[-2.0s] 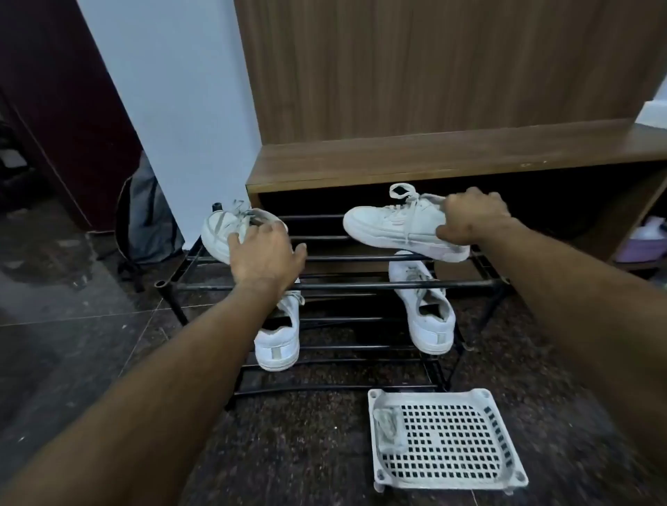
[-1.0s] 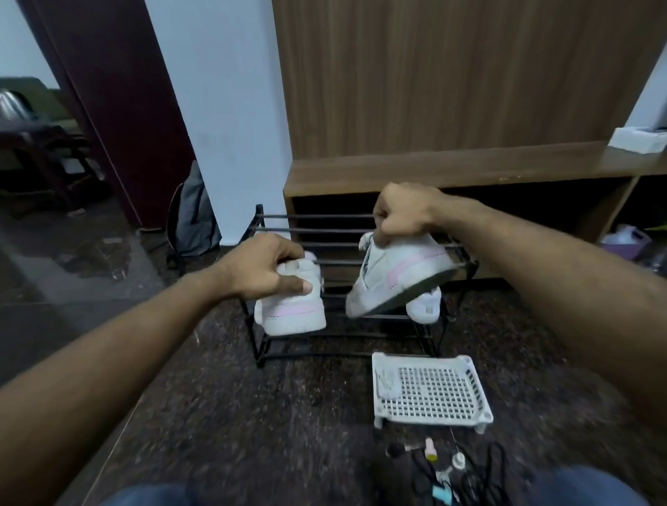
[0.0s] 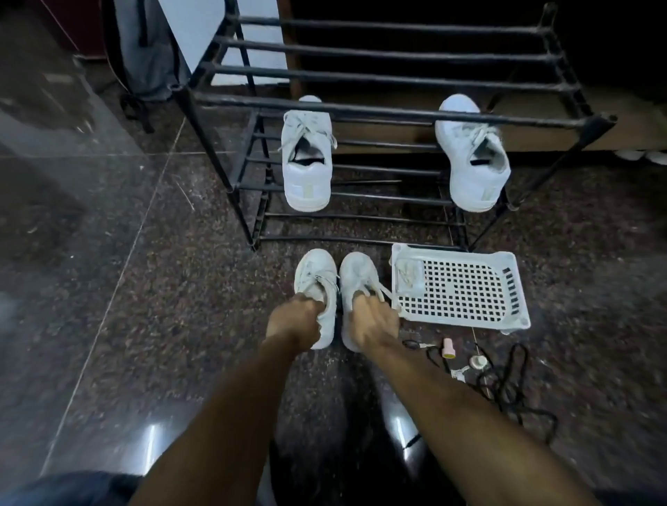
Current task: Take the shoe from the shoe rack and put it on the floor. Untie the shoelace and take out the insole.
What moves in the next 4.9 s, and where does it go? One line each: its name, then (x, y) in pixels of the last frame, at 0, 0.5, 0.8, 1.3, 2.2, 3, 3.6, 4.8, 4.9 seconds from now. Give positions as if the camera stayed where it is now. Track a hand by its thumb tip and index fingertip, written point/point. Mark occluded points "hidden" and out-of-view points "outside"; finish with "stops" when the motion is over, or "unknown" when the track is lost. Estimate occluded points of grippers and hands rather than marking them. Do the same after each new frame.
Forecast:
white sneaker with pink heel trim: (361, 294) (365, 286) (367, 292) (367, 292) (367, 292) (367, 292) (367, 292) (366, 429) (365, 429)
white sneaker with dark lining: (307, 154) (307, 154) (307, 154) (312, 144) (276, 220) (210, 296) (226, 295) (236, 316) (236, 316)
white sneaker with dark lining: (472, 153) (472, 153) (472, 153) (472, 147) (362, 243) (241, 312) (253, 286) (289, 366) (289, 366)
pink insole: hidden hidden hidden (371, 314) (371, 314) (371, 314) (371, 314) (360, 481) (359, 482)
left hand: (316, 323)/(317, 312) (325, 328)/(325, 318) (329, 288)/(331, 285) (318, 191)/(322, 166) (278, 249)/(288, 218) (224, 326)/(224, 314) (240, 339)/(245, 326) (351, 436)/(360, 426) (354, 439)/(363, 439)
right hand: (353, 312)/(357, 304) (368, 303)/(370, 295) (379, 265)/(382, 265) (467, 185)/(487, 167) (343, 225)/(349, 205) (239, 330)/(237, 313) (266, 336)/(264, 326) (385, 452)/(384, 447) (376, 465)/(386, 458)

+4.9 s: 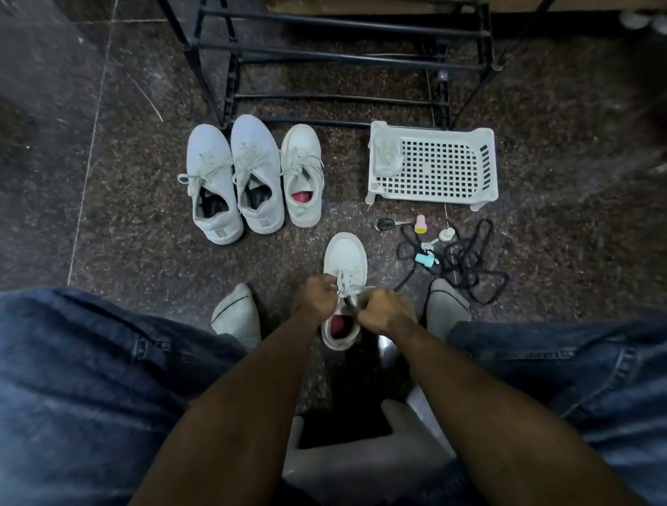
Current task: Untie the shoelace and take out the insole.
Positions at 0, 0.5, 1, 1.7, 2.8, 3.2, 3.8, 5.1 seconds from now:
white sneaker with pink heel trim: (343, 289) (343, 288) (345, 292) (344, 289) (342, 295) (344, 295) (343, 294) (346, 274)
pink insole: (338, 326) (337, 326) (339, 327) (338, 326) (338, 330) (339, 330) (337, 329) (346, 306)
left hand: (332, 291)/(340, 294) (333, 297)/(341, 301) (291, 155)/(298, 149) (335, 297)/(343, 295) (332, 264)/(332, 255) (298, 182)/(300, 180) (338, 301)/(332, 291) (339, 300)/(331, 303)
right hand: (351, 309)/(360, 307) (347, 312)/(358, 304) (344, 314)/(359, 303) (353, 297)/(349, 298) (359, 279)/(357, 283) (370, 226)/(366, 217) (340, 310)/(350, 294) (362, 291)/(365, 280)

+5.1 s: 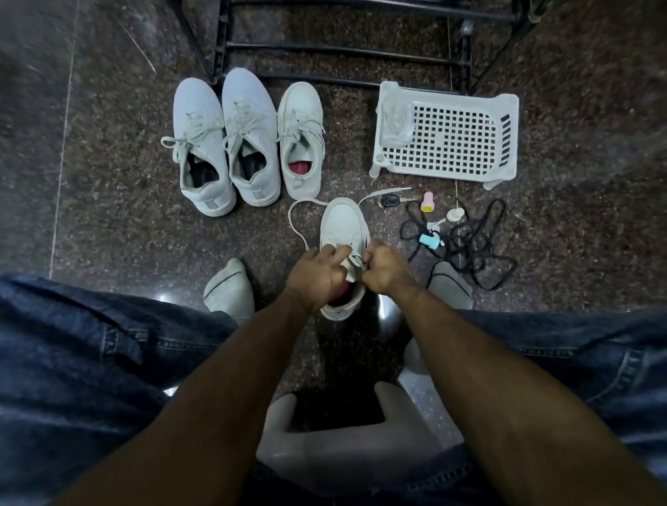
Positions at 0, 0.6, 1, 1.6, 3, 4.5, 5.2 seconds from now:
pink insole: (342, 291) hidden hidden hidden (353, 292) (386, 193) (311, 259)
left hand: (336, 283)/(327, 285) (350, 261)/(342, 265) (345, 265)/(343, 266) (345, 262)/(340, 268) (347, 261)/(341, 267) (342, 244)/(345, 245) unknown
right hand: (361, 274)/(364, 262) (367, 270)/(372, 263) (342, 279)/(346, 273) (338, 274)/(342, 265) (352, 268)/(358, 273) (417, 196)/(418, 201) (359, 321)/(360, 297)

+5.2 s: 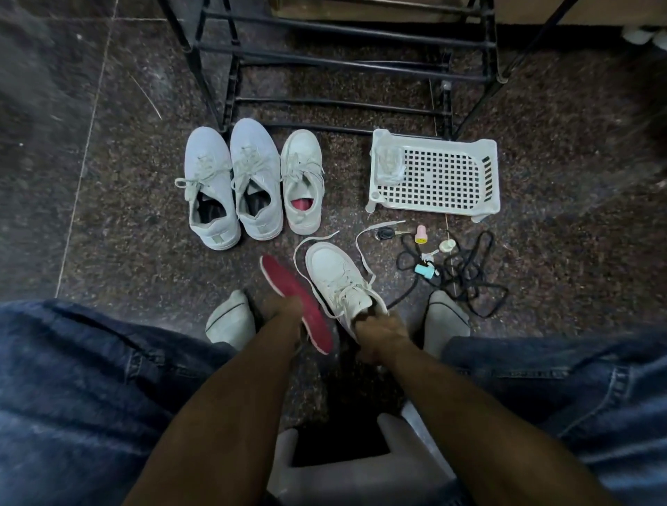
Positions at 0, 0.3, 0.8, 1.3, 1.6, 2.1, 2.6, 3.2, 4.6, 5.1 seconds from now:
white sneaker with pink heel trim: (302, 182) (302, 182) (302, 182) (302, 175) (303, 175) (319, 244) (327, 277) stops
white sneaker with pink heel trim: (345, 290) (349, 284) (358, 211) (347, 174) (347, 168) (349, 174) stops
pink insole: (316, 283) (289, 307) stops
pink insole: (301, 204) (301, 204) (301, 204) (301, 201) (300, 201) (314, 255) (330, 315) stops
right hand: (361, 350)/(360, 326) (364, 303)/(373, 296) (368, 226)/(387, 224) (337, 197)/(345, 193) (341, 199)/(348, 182) (319, 264)/(340, 272) (336, 293)/(344, 285) (334, 295)/(345, 288) (335, 296)/(343, 290) (331, 296)/(345, 294)

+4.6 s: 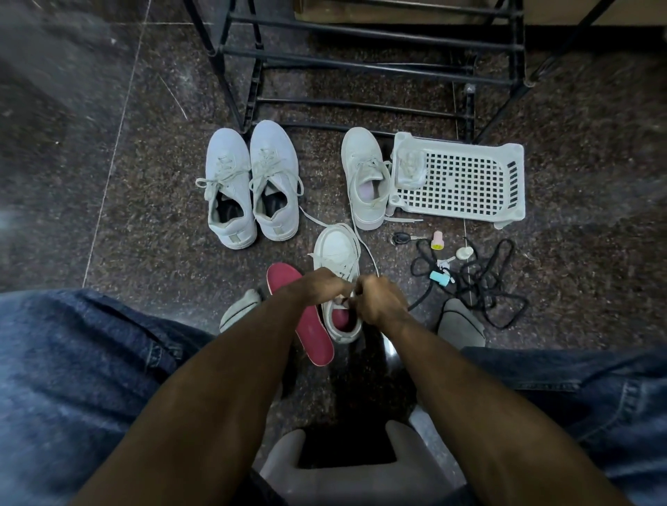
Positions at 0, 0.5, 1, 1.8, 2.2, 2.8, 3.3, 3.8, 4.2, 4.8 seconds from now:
pink insole: (342, 318) (342, 320) (344, 318) (348, 314) (350, 311) (350, 307) hidden hidden hidden hidden
left hand: (348, 296)/(341, 304) (330, 146)/(330, 154) (336, 297)/(326, 287) (337, 301)/(338, 285) (347, 294)/(341, 292) (348, 276)/(340, 278) (353, 277)/(344, 277) stops
right hand: (347, 300)/(355, 294) (343, 300)/(357, 299) (350, 293)/(359, 294) (355, 292)/(372, 302) (364, 293)/(373, 298) (364, 301)/(363, 297) (345, 305)/(353, 288) (339, 305)/(356, 290) (332, 312)/(346, 299) (336, 308)/(349, 291)

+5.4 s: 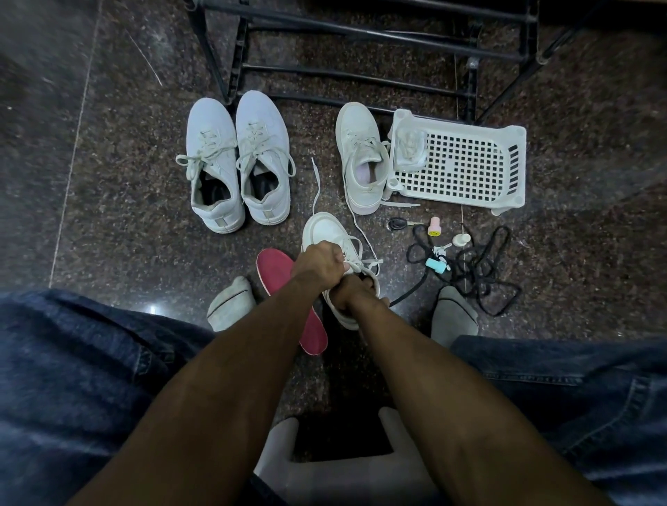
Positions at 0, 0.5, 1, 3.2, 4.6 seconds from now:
white sneaker with pink heel trim: (338, 267) (336, 266) (336, 269) (330, 216) (316, 157)
white sneaker with dark lining: (264, 158) (264, 158) (264, 158) (264, 158) (280, 196)
pink insole: hidden hidden (349, 298) (296, 304) (296, 304)
left hand: (348, 265)/(343, 266) (348, 265)/(343, 267) (348, 271)/(342, 271) (258, 263)/(233, 272) (297, 253)/(313, 244)
right hand: (334, 295)/(337, 282) (347, 287)/(347, 286) (346, 292)/(352, 289) (360, 220)/(362, 219) (325, 243)/(325, 243)

